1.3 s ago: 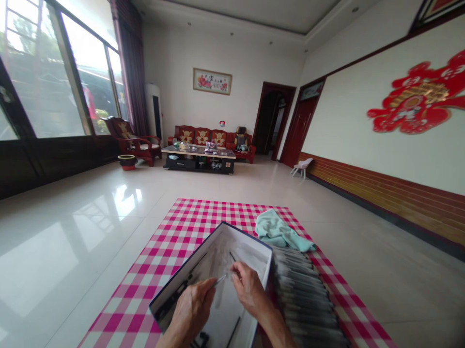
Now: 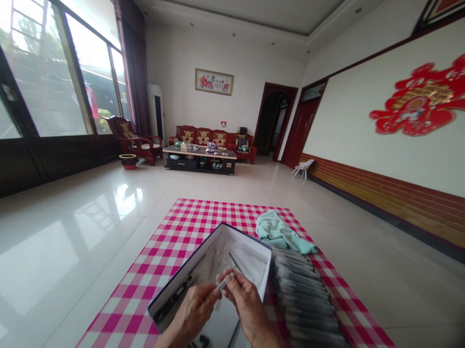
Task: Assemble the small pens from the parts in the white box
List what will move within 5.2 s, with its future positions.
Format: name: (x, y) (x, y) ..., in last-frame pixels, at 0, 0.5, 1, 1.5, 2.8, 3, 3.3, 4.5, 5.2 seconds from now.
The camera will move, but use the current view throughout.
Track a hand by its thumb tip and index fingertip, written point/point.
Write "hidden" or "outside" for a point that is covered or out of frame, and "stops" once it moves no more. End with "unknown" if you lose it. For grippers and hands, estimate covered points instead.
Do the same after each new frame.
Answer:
clear pen barrel: (217, 288) (218, 286) (228, 274) (306, 308) hidden hidden hidden hidden hidden
clear pen cap: (227, 279) (227, 280) (245, 260) hidden hidden hidden hidden hidden hidden
clear pen barrel: hidden hidden hidden hidden hidden hidden (203, 294) (200, 276) (210, 284)
left hand: (221, 288)/(219, 307) (218, 289)/(221, 298) (220, 291)/(220, 283) (215, 306)/(217, 298) (208, 314)/(210, 322) (209, 306)/(210, 314) (208, 288)/(210, 296) (203, 274)/(207, 268) (214, 282)/(219, 279)
right hand: (228, 276)/(224, 274) (229, 277)/(226, 275) (243, 260)/(242, 255) (315, 314)/(299, 312) (239, 264)/(232, 265) (236, 265)/(228, 264) (232, 270)/(227, 267) unknown

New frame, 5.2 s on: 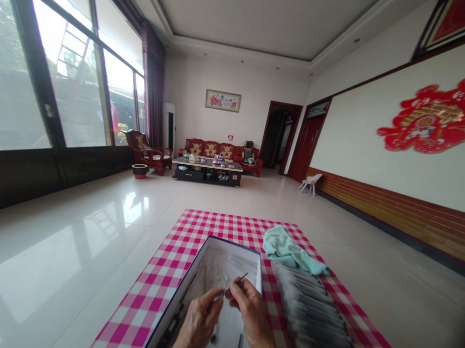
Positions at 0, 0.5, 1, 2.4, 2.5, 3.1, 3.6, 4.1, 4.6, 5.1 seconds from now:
clear pen barrel: (217, 299) (218, 298) (211, 294) (215, 320) (215, 319) (216, 322) (218, 325) stops
black ink refill: (238, 281) (230, 288) hidden hidden hidden hidden hidden hidden hidden hidden
left hand: (222, 297)/(226, 294) (221, 296)/(224, 306) (216, 293)/(220, 286) (214, 322)/(223, 316) (214, 322)/(222, 318) (216, 324)/(217, 334) (216, 325)/(218, 336) (216, 327)/(219, 331) (216, 327)/(218, 338) (216, 329)/(218, 337)
right hand: (232, 284)/(231, 286) (242, 272)/(239, 269) (227, 290)/(220, 290) (226, 317)/(220, 313) (226, 318)/(219, 315) (225, 316)/(225, 329) (228, 318)/(225, 327) (228, 318)/(226, 328) (229, 321)/(225, 327) (227, 315)/(225, 333)

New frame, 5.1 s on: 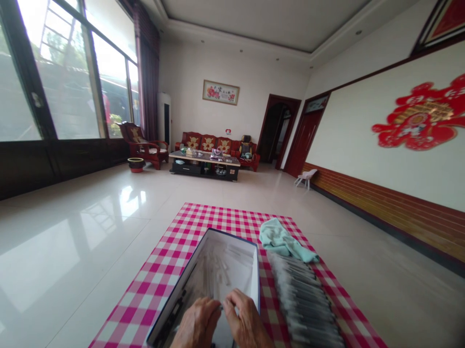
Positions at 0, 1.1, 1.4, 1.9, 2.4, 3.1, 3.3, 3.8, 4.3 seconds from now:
clear pen barrel: (219, 307) (192, 287) (194, 291) (204, 300) (213, 306) (214, 314) (215, 317) (217, 312) (222, 302)
clear pen cap: hidden hidden hidden (225, 265) (228, 291) (224, 308) (223, 308) (224, 306) (228, 296)
left hand: (217, 309)/(219, 316) (200, 289)/(200, 287) (202, 297)/(202, 295) (209, 300)/(209, 315) (213, 312)/(216, 327) unknown
right hand: (227, 297)/(225, 312) (224, 309)/(222, 323) (232, 297)/(225, 298) (219, 264)/(220, 259) (233, 290)/(229, 284) (226, 303)/(222, 296) (225, 302)/(221, 296) (225, 299)/(223, 296) (232, 293)/(231, 287)

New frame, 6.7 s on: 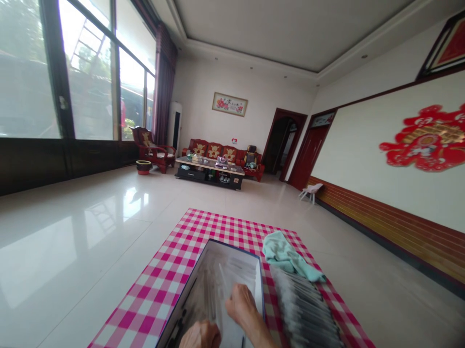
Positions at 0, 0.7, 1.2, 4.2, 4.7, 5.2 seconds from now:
clear pen barrel: hidden (216, 303) (174, 290) (163, 289) (169, 282) (181, 281)
right hand: (228, 300)/(226, 300) (225, 295)/(215, 300) (206, 302)/(200, 304) (215, 327)/(208, 314) (179, 346)/outside unknown

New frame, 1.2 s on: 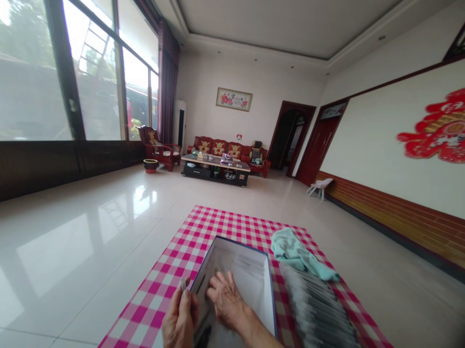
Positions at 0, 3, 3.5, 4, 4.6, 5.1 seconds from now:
clear pen barrel: (183, 288) (173, 287) (178, 280) (190, 279) (219, 314) (217, 308)
left hand: (192, 287)/(188, 278) (183, 287)/(179, 277) (186, 281)/(184, 276) (197, 281)/(197, 281) (217, 314)/(219, 326) (216, 308)/(219, 319)
right hand: (216, 300)/(210, 302) (225, 326)/(218, 312) (190, 343)/(187, 346) unknown

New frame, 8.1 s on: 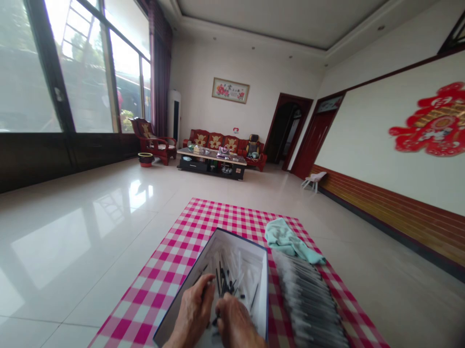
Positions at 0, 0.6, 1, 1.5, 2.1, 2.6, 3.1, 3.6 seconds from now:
clear pen barrel: (210, 283) (218, 289) (219, 292) (219, 295) (221, 298) stops
small black pen end plug: hidden (226, 287) (226, 288) (225, 293) (226, 295) stops
left hand: (212, 285)/(216, 278) (221, 293)/(225, 293) (222, 295)/(226, 298) (222, 296)/(227, 298) (223, 296)/(222, 309) (222, 298)/(221, 308) (222, 300)/(222, 310) (223, 303)/(224, 315)
right hand: (227, 319)/(218, 312) (229, 286)/(226, 282) (227, 288)/(225, 285) (226, 291)/(223, 291) (229, 291)/(228, 301) (231, 293)/(229, 300) (231, 290)/(230, 304) (231, 288)/(230, 311)

